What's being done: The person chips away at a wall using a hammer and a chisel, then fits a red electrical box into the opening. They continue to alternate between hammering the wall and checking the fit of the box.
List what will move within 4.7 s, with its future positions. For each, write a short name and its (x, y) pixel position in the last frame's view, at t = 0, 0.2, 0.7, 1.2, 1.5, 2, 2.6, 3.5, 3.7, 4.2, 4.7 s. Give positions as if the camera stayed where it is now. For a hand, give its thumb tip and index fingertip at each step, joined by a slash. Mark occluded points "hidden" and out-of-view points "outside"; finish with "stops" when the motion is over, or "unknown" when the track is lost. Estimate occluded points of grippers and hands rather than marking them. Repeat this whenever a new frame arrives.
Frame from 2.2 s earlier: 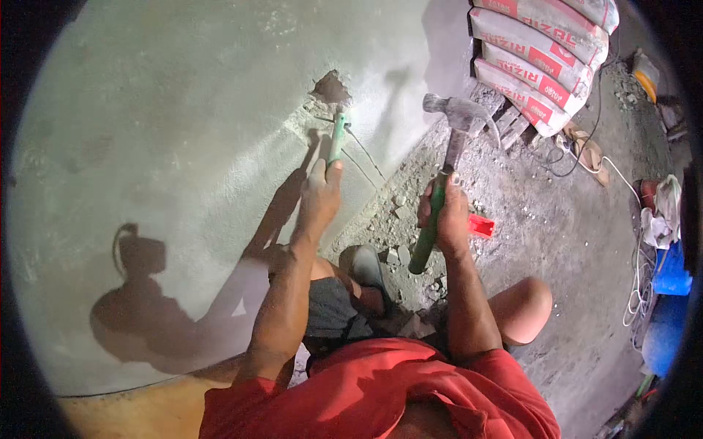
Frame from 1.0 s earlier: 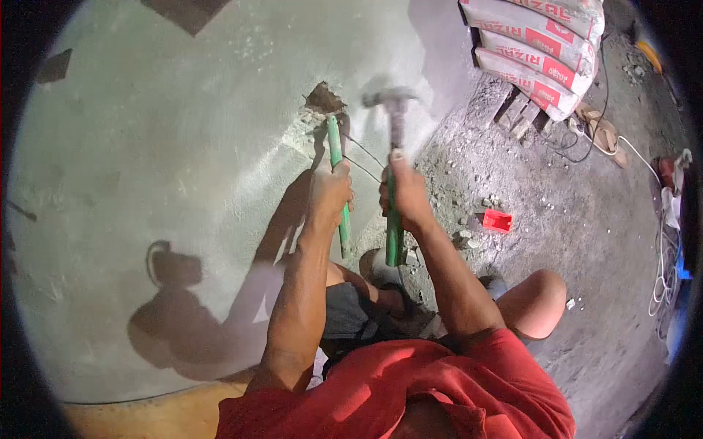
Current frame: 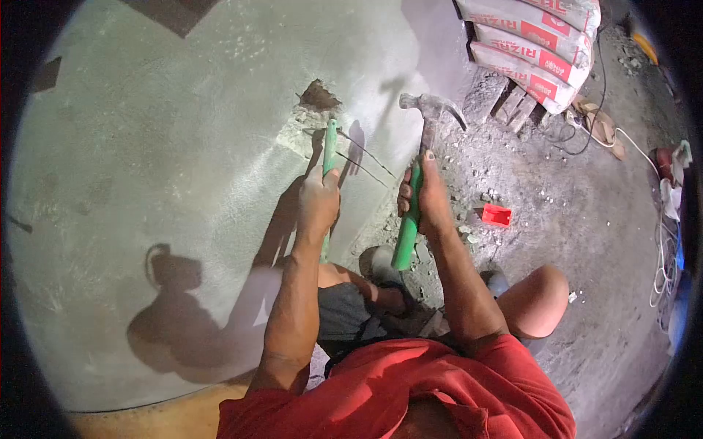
claw hammer with green handle: (422, 165) (411, 167) (369, 172) (406, 155) (413, 143) (412, 138) (394, 142) (365, 164) (405, 159) (370, 185) (363, 180)
green-handled chisel: (327, 184) (324, 187) (321, 187) (320, 193) (312, 189) (312, 190) (318, 184) (316, 189) (368, 187) (315, 193) (317, 199)
left hand: (334, 169)/(333, 178) (330, 170)/(329, 179) (328, 167)/(330, 179) (323, 177)/(330, 191) (313, 169)/(322, 185) (321, 173)/(325, 191) (319, 164)/(326, 181) (318, 170)/(327, 184) (376, 191)/(359, 197) (319, 177)/(325, 198) (314, 179)/(324, 191)
right hand: (429, 152)/(407, 177) (414, 159)/(390, 182) (368, 162)/(363, 192) (397, 155)/(393, 177) (395, 154)/(393, 172) (410, 142)/(394, 169) (381, 148)/(382, 166) (359, 174)/(375, 179) (391, 161)/(397, 175) (356, 193)/(365, 201) (354, 189)/(369, 187)

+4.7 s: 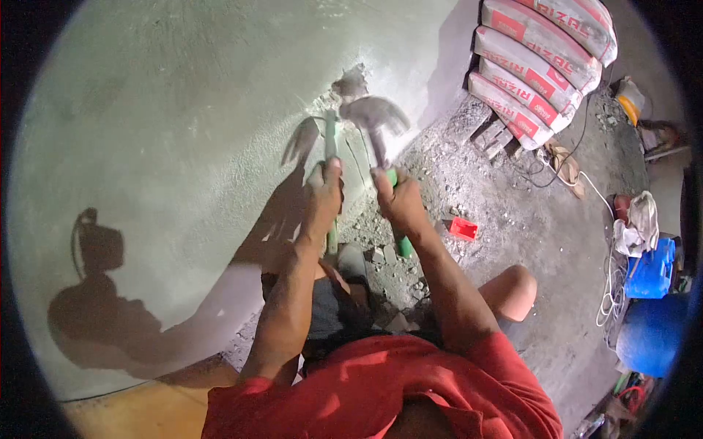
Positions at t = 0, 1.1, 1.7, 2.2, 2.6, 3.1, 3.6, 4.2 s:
claw hammer with green handle: (384, 168) (469, 216) (475, 211) (411, 143) (444, 138) (428, 125) (447, 170) (416, 159)
green-handled chisel: (332, 178) (348, 147) (358, 133) (366, 130) (359, 131) (361, 133) (366, 143) (358, 147)
left hand: (337, 156)/(337, 172) (354, 132)/(352, 139) (359, 116)/(370, 131) (371, 123)/(373, 133) (363, 116)/(369, 128) (366, 114)/(373, 129) (373, 128)/(373, 142) (365, 139)/(357, 147)
right hand: (379, 173)/(385, 176) (460, 221)/(456, 235) (456, 224)/(463, 218) (396, 142)/(408, 146) (436, 142)/(429, 157) (410, 127)/(404, 137) (443, 162)/(435, 184) (408, 156)/(406, 175)

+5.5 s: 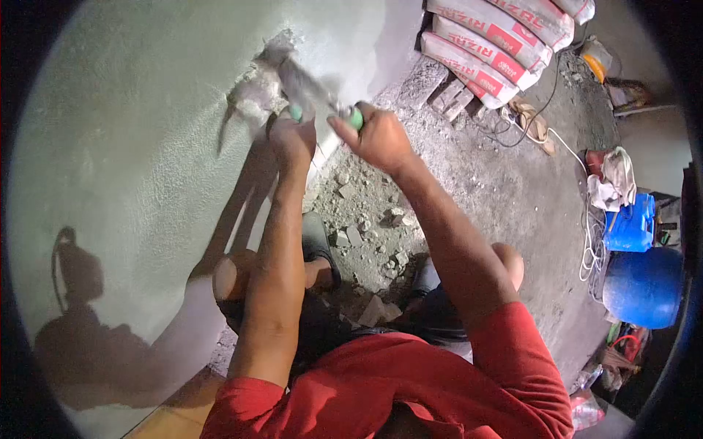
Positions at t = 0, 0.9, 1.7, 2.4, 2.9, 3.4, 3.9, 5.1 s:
claw hammer with green handle: (338, 110) (366, 161) (398, 139) (316, 104) (414, 187) (410, 216) stops
green-handled chisel: (295, 121) (274, 103) (267, 109) (266, 116) (367, 224) (365, 240) stops
red plastic electrical box: (429, 198) (429, 198) (429, 198) (429, 198) (429, 198) (429, 198) (359, 119) (283, 81)
left hand: (316, 105)/(299, 117) (316, 99)/(306, 106) (306, 88)/(294, 106) (296, 108)/(287, 117) (410, 222)/(395, 217) (458, 254)/(461, 258) (359, 255)/(357, 251) (347, 243)/(356, 236)
right hand: (332, 121)/(355, 118) (357, 169)/(375, 146) (374, 144)/(380, 126) (319, 111)/(336, 115) (406, 186)/(420, 188) (425, 205)/(442, 192) (368, 119)/(350, 122) (256, 70)/(254, 93)

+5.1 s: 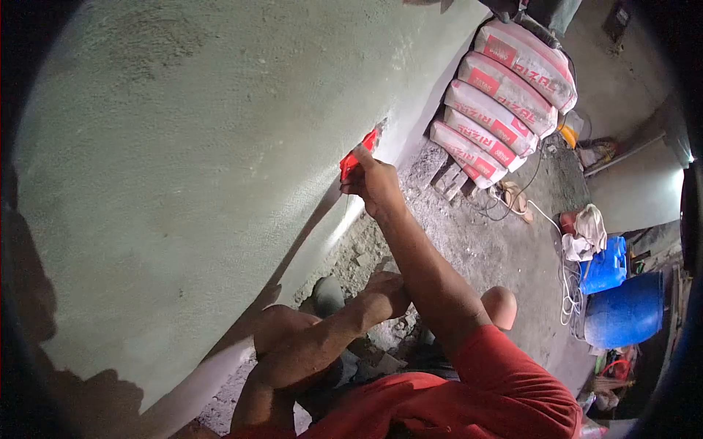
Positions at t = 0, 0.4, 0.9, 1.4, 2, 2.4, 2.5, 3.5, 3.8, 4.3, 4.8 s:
red plastic electrical box: (359, 156) (360, 155) (362, 150) (386, 151) (383, 151) (365, 152) (364, 152) (361, 154) (380, 147) (401, 148) (437, 184)
left hand: (401, 297)/(407, 290) (399, 296)/(408, 292) (365, 237)/(355, 237) (369, 193)/(357, 156) (362, 196)/(349, 156) (371, 263)/(360, 263) (374, 280)/(361, 281) (397, 286)/(383, 285) (384, 288)/(373, 284) (391, 286)/(383, 280) (382, 296)/(376, 287)
right hand: (358, 144)/(347, 162) (358, 144)/(348, 162) (360, 145)/(355, 165) (376, 146)/(367, 154) (370, 142)/(359, 162) (358, 141)/(349, 160) (360, 140)/(350, 157) (359, 139)/(348, 160) (366, 138)/(356, 161) (372, 137)/(358, 161) (429, 185)/(414, 201)

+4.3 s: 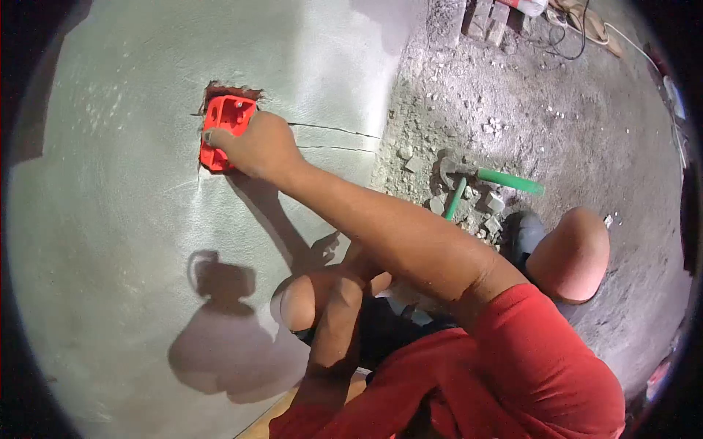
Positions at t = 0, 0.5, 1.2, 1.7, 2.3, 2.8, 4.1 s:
claw hammer with green handle: (489, 176) (489, 176) (474, 182) (450, 111) (433, 129) (399, 139) (364, 136)
green-handled chisel: (454, 204) (454, 204) (428, 214) (397, 197) (258, 218) (248, 211) (255, 207)
red plastic electrical box: (226, 133) (369, 88) (539, 145) stops
left hand: (404, 235)/(396, 225) (424, 227)/(418, 214) (438, 218)/(433, 221) (404, 198)/(397, 204) (269, 198)/(267, 193) (269, 191)/(270, 198) (282, 184)/(282, 189)
right hand: (214, 133)/(245, 146) (370, 89)/(382, 110) (473, 194)/(484, 189) (435, 120)/(443, 130) (431, 134)/(422, 146) (400, 140)/(383, 164) (341, 129)/(337, 168)

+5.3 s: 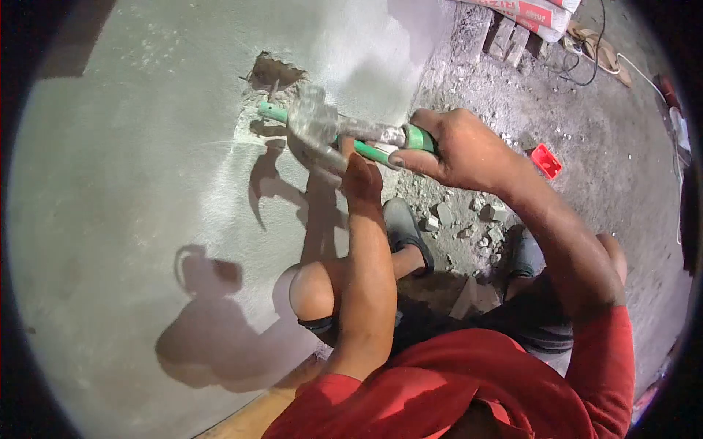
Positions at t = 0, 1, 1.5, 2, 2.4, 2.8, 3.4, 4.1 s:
claw hammer with green handle: (401, 136) (354, 191) (344, 157) (356, 130) (403, 112) (421, 118) (394, 103) (358, 127)
green-handled chisel: (346, 143) (327, 124) (323, 127) (334, 125) (318, 131) (292, 136) stops
left hand: (368, 126)/(359, 126) (336, 103)/(348, 115) (329, 117)/(343, 125) (338, 106)/(349, 121) (341, 123)/(331, 134) (303, 128)/(298, 145) (302, 124)/(296, 142) (305, 124)/(295, 140)
right hand: (400, 157)/(428, 139) (360, 204)/(366, 160) (338, 173)/(347, 130) (346, 151)/(365, 123) (386, 133)/(401, 125) (413, 113)/(407, 137) (375, 106)/(365, 127) (350, 127)/(347, 149)

